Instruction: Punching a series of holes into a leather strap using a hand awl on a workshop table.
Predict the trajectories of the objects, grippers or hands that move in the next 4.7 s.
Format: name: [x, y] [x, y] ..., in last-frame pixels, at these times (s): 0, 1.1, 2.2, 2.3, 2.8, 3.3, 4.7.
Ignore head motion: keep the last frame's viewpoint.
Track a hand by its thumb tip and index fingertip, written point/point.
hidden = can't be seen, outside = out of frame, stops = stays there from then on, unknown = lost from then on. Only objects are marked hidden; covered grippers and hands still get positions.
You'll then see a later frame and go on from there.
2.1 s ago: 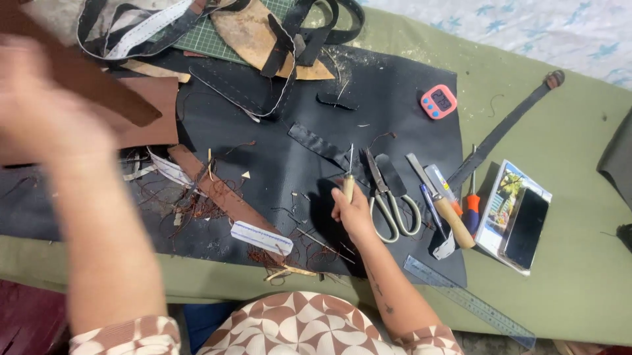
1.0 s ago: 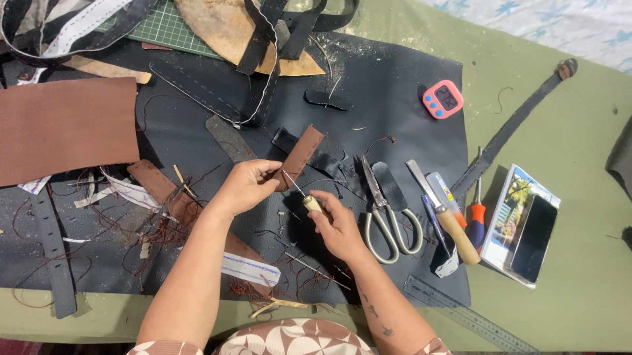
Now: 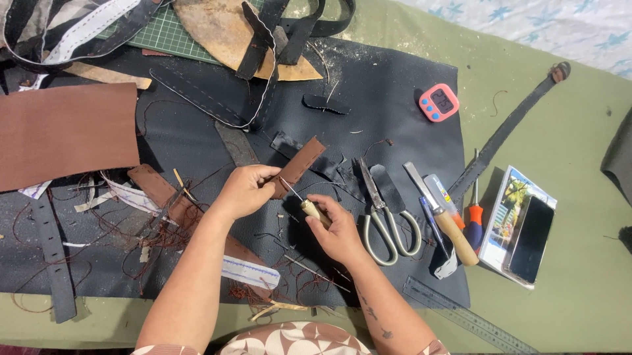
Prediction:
wooden-handled awl: [308, 206] [373, 197] [325, 207] [313, 206] [310, 207] stops
brown leather strap with grey backing: [278, 185] [295, 190] [297, 168] [295, 163] [295, 162] [297, 162] [299, 170]
left hand: [276, 186]/[287, 171] [318, 202]/[316, 195] [294, 186]/[298, 175] [285, 180]/[289, 168] [281, 177]/[284, 168] stops
right hand: [310, 218]/[308, 198] [347, 197]/[355, 197] [315, 216]/[313, 201] [316, 215]/[311, 197] [311, 217]/[310, 197] stops

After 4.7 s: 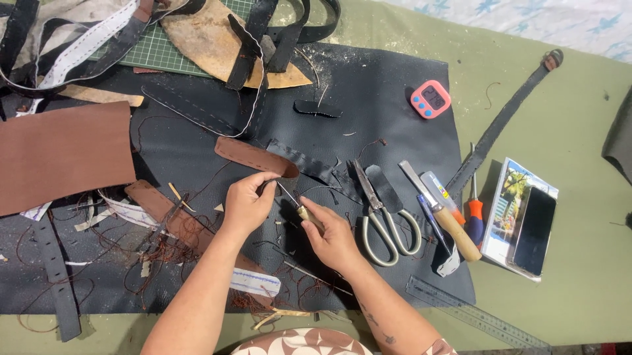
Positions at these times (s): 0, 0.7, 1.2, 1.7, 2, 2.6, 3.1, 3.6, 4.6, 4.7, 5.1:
wooden-handled awl: [301, 211] [302, 211] [302, 211] [302, 211] [302, 211] [303, 212] [303, 211] [303, 211] [290, 214] [288, 213] [289, 221]
left hand: [273, 182]/[279, 174] [272, 183]/[278, 174] [272, 183]/[278, 175] [272, 184]/[279, 175] [273, 186]/[279, 177] [274, 186]/[279, 177] [274, 187]/[280, 178] [275, 187]/[279, 178] [276, 189]/[273, 196] stops
right hand: [305, 223]/[302, 199] [305, 221]/[302, 198] [306, 220]/[302, 198] [306, 221]/[301, 199] [305, 223]/[301, 201] [306, 222]/[303, 201] [306, 221]/[302, 201] [306, 222]/[302, 201] [297, 230]/[289, 210] [295, 232]/[287, 211] [289, 228]/[286, 206]

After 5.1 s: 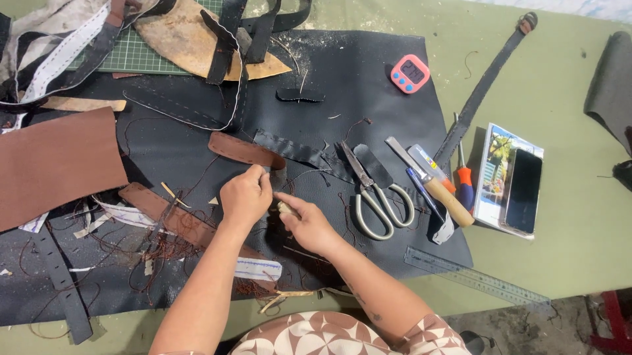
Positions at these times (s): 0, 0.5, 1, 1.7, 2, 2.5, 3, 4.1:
wooden-handled awl: [283, 207] [279, 205] [279, 205] [279, 205] [280, 203] [280, 203] [293, 189] [294, 195]
brown leather strap with grey backing: [279, 169] [278, 169] [277, 167] [277, 167] [278, 167] [278, 166] [284, 147] [285, 157]
left hand: [265, 176]/[263, 184] [265, 176]/[261, 183] [264, 175]/[261, 183] [265, 175]/[262, 182] [265, 175]/[262, 182] [266, 174]/[263, 184] [274, 177]/[264, 169] [275, 180]/[284, 175]
right hand: [284, 214]/[279, 194] [280, 214]/[274, 193] [279, 215]/[274, 191] [278, 214]/[273, 190] [280, 208]/[274, 189] [280, 208]/[273, 189] [292, 195]/[287, 181] [293, 197]/[285, 196]

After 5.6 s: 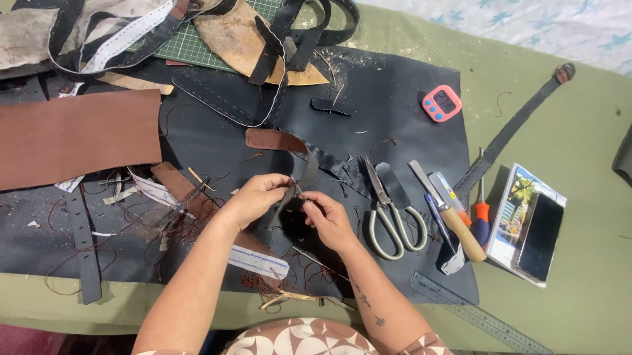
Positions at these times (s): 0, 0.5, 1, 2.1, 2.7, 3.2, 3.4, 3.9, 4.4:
wooden-handled awl: [307, 202] [307, 203] [306, 203] [303, 207] [303, 206] [303, 209] [304, 209] [304, 211] [304, 215]
brown leather strap with grey backing: [310, 161] [310, 162] [310, 162] [302, 161] [305, 162] [307, 163] [308, 165] [309, 167] [310, 175]
left hand: [285, 190]/[300, 186] [282, 176]/[287, 180] [280, 182]/[284, 187] [291, 190]/[290, 187] [285, 183]/[287, 188] [283, 181]/[285, 187] [284, 182]/[285, 188] [282, 185]/[286, 190] [282, 179]/[286, 185]
right hand: [309, 203]/[301, 197] [305, 206]/[300, 198] [304, 207]/[300, 200] [303, 209]/[298, 204] [303, 210]/[300, 194] [303, 215]/[299, 197] stops

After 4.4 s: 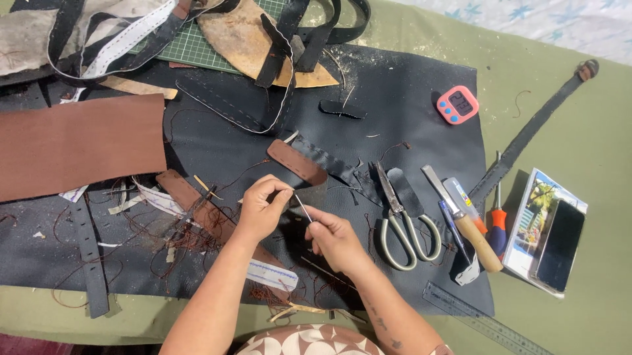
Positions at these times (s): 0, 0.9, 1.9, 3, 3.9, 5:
wooden-handled awl: [312, 223] [313, 230] [327, 219] [352, 219] [351, 211] [346, 207]
brown leather strap with grey backing: [318, 182] [304, 166] [321, 174] [314, 169] [318, 177] [286, 216]
left hand: [289, 187]/[293, 193] [269, 179]/[274, 183] [305, 200]/[308, 204] [286, 196]/[303, 194] [306, 206]/[306, 205] [284, 209]/[293, 194]
right hand: [314, 224]/[304, 208] [312, 231]/[303, 216] [309, 217]/[311, 217] [337, 207]/[334, 208] [337, 199]/[335, 201] [327, 205]/[336, 190]

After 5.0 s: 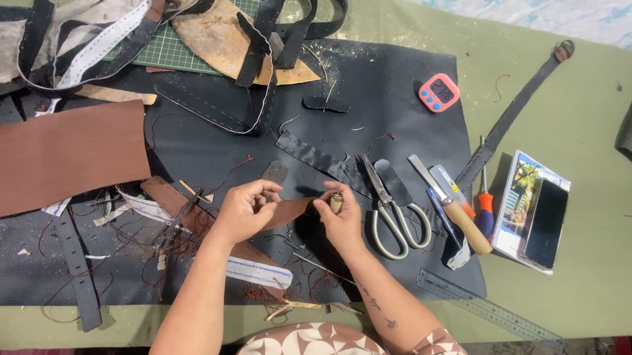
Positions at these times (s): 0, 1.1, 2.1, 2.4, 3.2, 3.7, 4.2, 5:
wooden-handled awl: [336, 201] [344, 197] [291, 218] stops
brown leather strap with grey backing: [276, 214] [282, 203] [259, 199] [261, 201] [260, 198] [261, 200] [262, 200] [255, 200]
left hand: [274, 206]/[282, 191] [285, 204]/[293, 200] [257, 188]/[273, 185] [259, 192]/[274, 190] [260, 192]/[270, 187] [258, 192]/[271, 189] [257, 192]/[271, 189] [281, 188]/[276, 193]
right hand: [317, 200]/[325, 185] [322, 196]/[333, 182] [296, 227]/[289, 206] stops

